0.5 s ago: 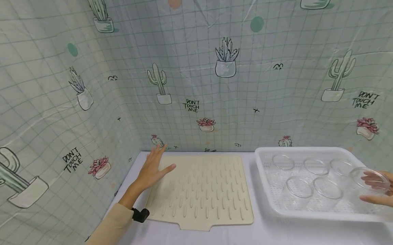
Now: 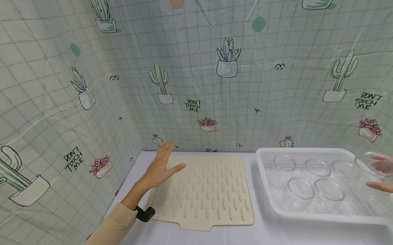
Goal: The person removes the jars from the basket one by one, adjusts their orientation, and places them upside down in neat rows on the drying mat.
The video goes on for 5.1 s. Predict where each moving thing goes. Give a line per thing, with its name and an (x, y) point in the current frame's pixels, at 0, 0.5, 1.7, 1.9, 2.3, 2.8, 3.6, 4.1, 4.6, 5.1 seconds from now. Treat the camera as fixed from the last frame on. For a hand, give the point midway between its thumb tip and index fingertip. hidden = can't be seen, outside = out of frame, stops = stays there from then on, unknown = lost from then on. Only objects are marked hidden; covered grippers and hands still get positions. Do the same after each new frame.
clear plastic jar: hidden (348, 165) (269, 160) (256, 162) (243, 164) (236, 165) (233, 166) (232, 166) stops
left hand: (182, 152) (192, 151) (220, 157) (225, 159) (229, 159) (230, 158) (228, 162) (225, 161) (219, 158) (216, 156)

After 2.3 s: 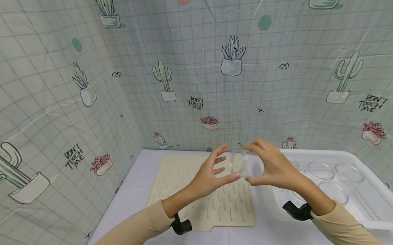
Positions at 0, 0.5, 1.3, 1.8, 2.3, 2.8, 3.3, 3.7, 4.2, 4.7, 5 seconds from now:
clear plastic jar: (247, 163) (240, 164) (236, 166) (235, 165) (236, 164) (234, 162) (235, 161) stops
left hand: (232, 158) (234, 158) (231, 161) (228, 160) (223, 157) (220, 155) (221, 153) (224, 153) (224, 153) (224, 153) (222, 152)
right hand: (245, 164) (236, 165) (233, 167) (232, 166) (245, 153) (253, 148) (256, 153) (253, 155) stops

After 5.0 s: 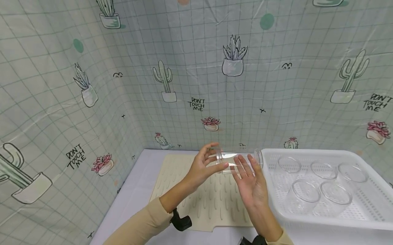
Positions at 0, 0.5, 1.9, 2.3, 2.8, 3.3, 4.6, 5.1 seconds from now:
clear plastic jar: (239, 161) (237, 160) (220, 159) (210, 158) (200, 157) (190, 157) (179, 158) (178, 157)
left hand: (223, 153) (207, 148) (178, 185) unknown
right hand: (253, 157) (251, 155) (231, 152) (221, 150) (208, 146) (193, 144) (180, 150) (179, 149)

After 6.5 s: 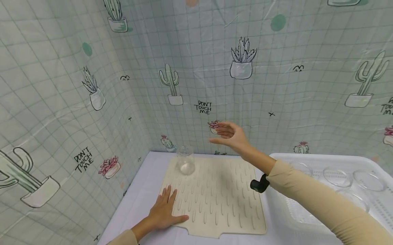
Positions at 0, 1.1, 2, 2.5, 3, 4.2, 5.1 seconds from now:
right hand: (216, 131) (272, 141) (321, 166) (349, 179) (357, 189) (345, 201) (343, 202)

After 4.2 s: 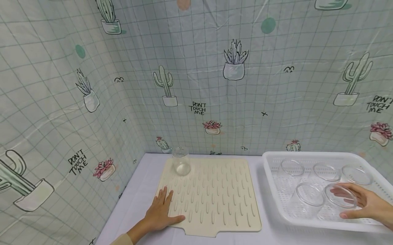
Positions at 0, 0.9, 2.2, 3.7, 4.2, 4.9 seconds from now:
clear plastic jar: (335, 203) (336, 203) (355, 185) (298, 163) (274, 166) (259, 170)
left hand: (180, 202) (179, 202) (188, 179) (231, 158) (246, 159) (257, 167)
right hand: (335, 194) (333, 195) (351, 177) (292, 162) (269, 164) (257, 169)

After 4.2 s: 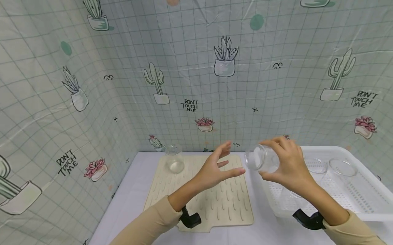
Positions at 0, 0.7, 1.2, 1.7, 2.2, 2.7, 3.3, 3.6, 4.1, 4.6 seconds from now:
clear plastic jar: (264, 159) (250, 164) (247, 167) (247, 167) (247, 165) (247, 163) stops
left hand: (238, 154) (248, 161) (249, 166) (247, 167) (239, 163) (236, 161) stops
right hand: (260, 158) (248, 163) (247, 167) (245, 167) (248, 163) (262, 154) (257, 157) stops

